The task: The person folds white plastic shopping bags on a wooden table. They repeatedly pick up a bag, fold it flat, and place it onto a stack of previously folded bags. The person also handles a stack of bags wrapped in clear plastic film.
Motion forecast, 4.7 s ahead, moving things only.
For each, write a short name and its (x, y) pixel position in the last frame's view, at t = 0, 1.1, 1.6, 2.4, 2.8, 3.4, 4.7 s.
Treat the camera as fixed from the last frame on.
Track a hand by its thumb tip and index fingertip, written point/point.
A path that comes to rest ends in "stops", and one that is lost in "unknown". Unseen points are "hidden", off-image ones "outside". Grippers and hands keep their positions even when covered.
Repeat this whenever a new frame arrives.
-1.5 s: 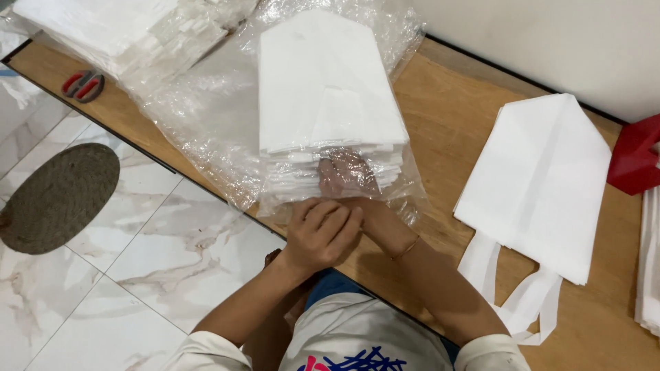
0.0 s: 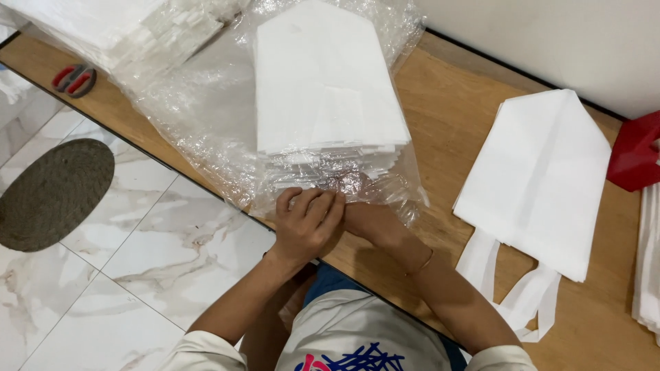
first bunch of white tote bags: (537, 183) (537, 183) (537, 183) (537, 183) (537, 183) (537, 183) (573, 182)
left hand: (341, 198)/(343, 197) (337, 197)/(344, 194) (335, 194)/(344, 193) (341, 192)/(347, 189) (358, 195)/(363, 188) (355, 194)/(358, 187) (491, 225)/(495, 194)
right hand: (340, 217)/(337, 218) (350, 167)/(366, 141) (343, 176)/(377, 131) (350, 180)/(372, 135) (362, 185)/(360, 169) (358, 166)/(372, 177) (560, 222)/(568, 210)

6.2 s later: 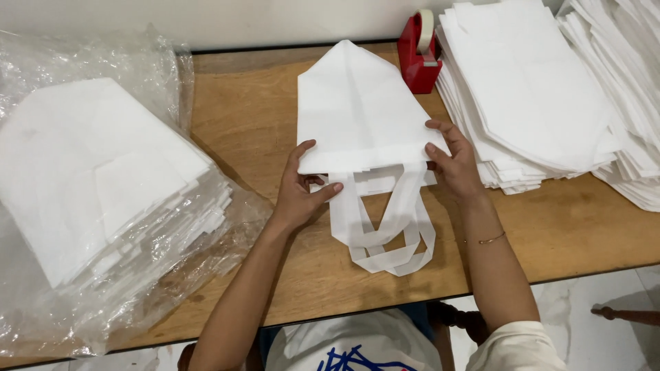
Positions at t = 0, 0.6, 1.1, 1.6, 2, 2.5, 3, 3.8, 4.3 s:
first bunch of white tote bags: (363, 118) (355, 119) (333, 120) (348, 92) (333, 129) (336, 132) (316, 131) (300, 141) (325, 166)
left hand: (341, 187)/(311, 142) (324, 178)/(308, 160) (326, 178)/(316, 158) (357, 192)/(369, 179) (343, 195)/(360, 178) (350, 199)/(357, 185) (356, 196)/(344, 169) (343, 181)/(342, 169) (318, 166)/(315, 164)
right hand: (427, 141)/(429, 125) (403, 154)/(418, 131) (394, 166)/(382, 156) (403, 150)/(411, 139) (391, 150)/(386, 144) (419, 141)/(427, 128) (373, 187)/(372, 160) (373, 192)/(368, 187) (421, 159)/(425, 157)

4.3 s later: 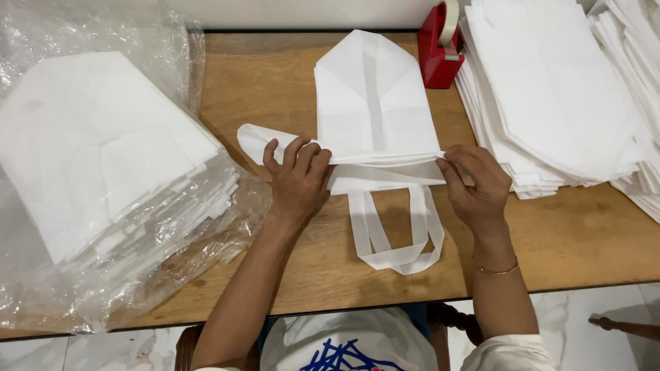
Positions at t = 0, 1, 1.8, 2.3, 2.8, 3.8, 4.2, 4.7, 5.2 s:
first bunch of white tote bags: (340, 160) (344, 154) (312, 149) (352, 145) (292, 280) (225, 284) (212, 281) (224, 279) (229, 268)
clear plastic sleeve of stacked white bags: (115, 175) (115, 175) (115, 175) (115, 175) (119, 178) (96, 187) (95, 185) (109, 175) (109, 175)
left hand: (331, 158)/(328, 157) (310, 158)/(321, 158) (312, 165)/(325, 164) (285, 227)/(267, 209) (90, 181)/(80, 197) (97, 215)/(105, 206) (117, 240)/(119, 212) (115, 247)/(135, 228) (158, 247)/(160, 240)
right hand: (440, 158)/(446, 157) (411, 174)/(412, 162) (403, 187)/(390, 174) (408, 198)/(432, 210) (384, 316)/(360, 289) (233, 278)/(186, 249) (217, 282)/(158, 238) (236, 227)/(229, 188) (257, 203)/(255, 167)

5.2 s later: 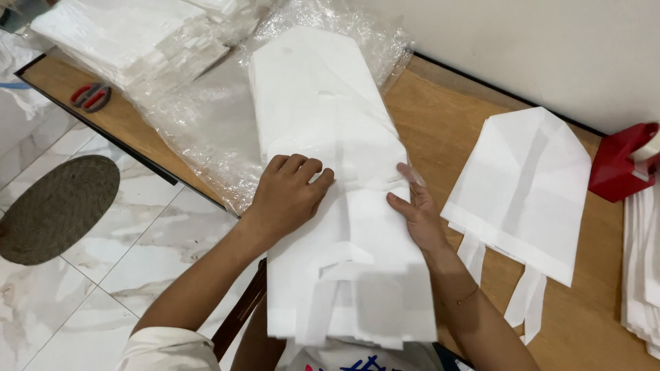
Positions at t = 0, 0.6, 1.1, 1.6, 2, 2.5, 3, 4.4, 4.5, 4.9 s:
first bunch of white tote bags: (349, 229) (344, 218) (342, 199) (348, 200) (337, 193) (345, 178) (341, 159) (338, 151) stops
left hand: (322, 181)/(327, 177) (287, 211)/(268, 176) (288, 229)/(271, 218) (289, 219)/(267, 209) (285, 237)/(260, 220) (297, 218)/(266, 200) (284, 200)/(281, 192) (332, 205)/(328, 172) (331, 199)/(325, 169) (323, 180)/(334, 161)
right hand: (395, 195)/(405, 167) (373, 193)/(372, 161) (386, 160)/(389, 145) (404, 221)/(406, 194) (389, 197)/(385, 191) (402, 210)/(402, 186) (403, 190)/(415, 179) (382, 218)/(421, 196) (380, 219)/(421, 196) (389, 214)/(429, 193)

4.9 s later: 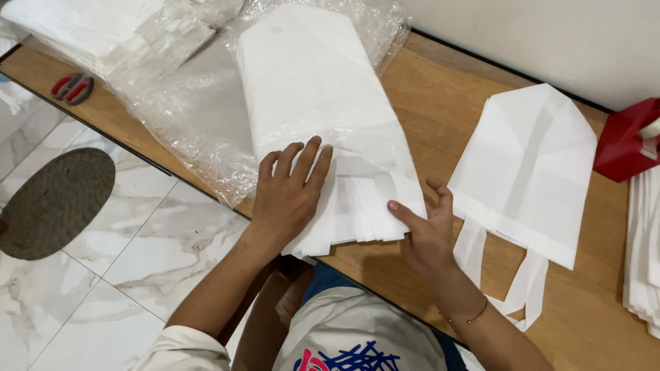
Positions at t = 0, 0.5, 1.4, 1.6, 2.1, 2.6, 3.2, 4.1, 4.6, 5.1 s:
first bunch of white tote bags: (330, 139) (331, 134) (316, 91) (311, 81) stops
left hand: (317, 170)/(327, 150) (325, 173)/(340, 167) (329, 180)/(340, 178) (324, 177)/(332, 175) (323, 180)/(328, 180) (243, 185)/(253, 177) (319, 206)/(317, 180) (319, 220)/(313, 191) (320, 226)/(327, 215) (481, 189)/(470, 163)
right hand: (386, 203)/(428, 180) (377, 202)/(380, 192) (341, 143)/(331, 155) (337, 196)/(337, 178) (321, 181)/(321, 140) (339, 183)/(359, 135) (328, 199)/(344, 155) (337, 221)/(342, 183) (430, 246)/(426, 213) (568, 226)/(590, 222)

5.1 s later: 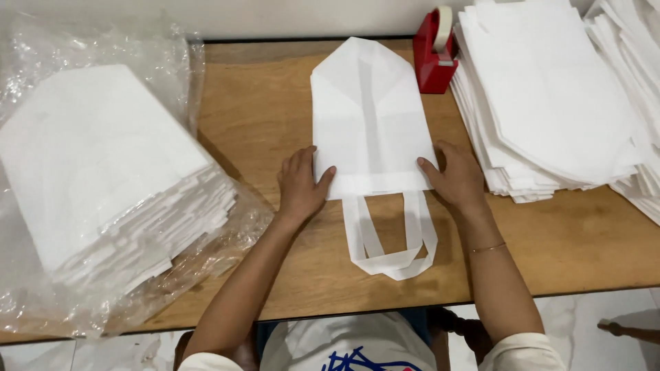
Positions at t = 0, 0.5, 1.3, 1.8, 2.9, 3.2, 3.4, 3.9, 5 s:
second bunch of white tote bags: (369, 124) (365, 122) (361, 123) (363, 122) (355, 121) (354, 122) (355, 125) (355, 131) (322, 152)
left hand: (332, 168)/(315, 148) (330, 181)/(320, 160) (328, 193)/(333, 173) (332, 195)/(338, 180) (315, 175)/(324, 164) (317, 176)/(327, 167) (324, 180)/(332, 172) (314, 182)/(330, 173) (348, 209)/(365, 190)
right hand: (417, 159)/(434, 143) (410, 166)/(428, 151) (411, 168)/(426, 150) (417, 164)/(431, 144) (405, 183)/(434, 137) (391, 196)/(393, 170) (407, 185)/(405, 173) (412, 179)/(408, 176) (386, 166)/(385, 168)

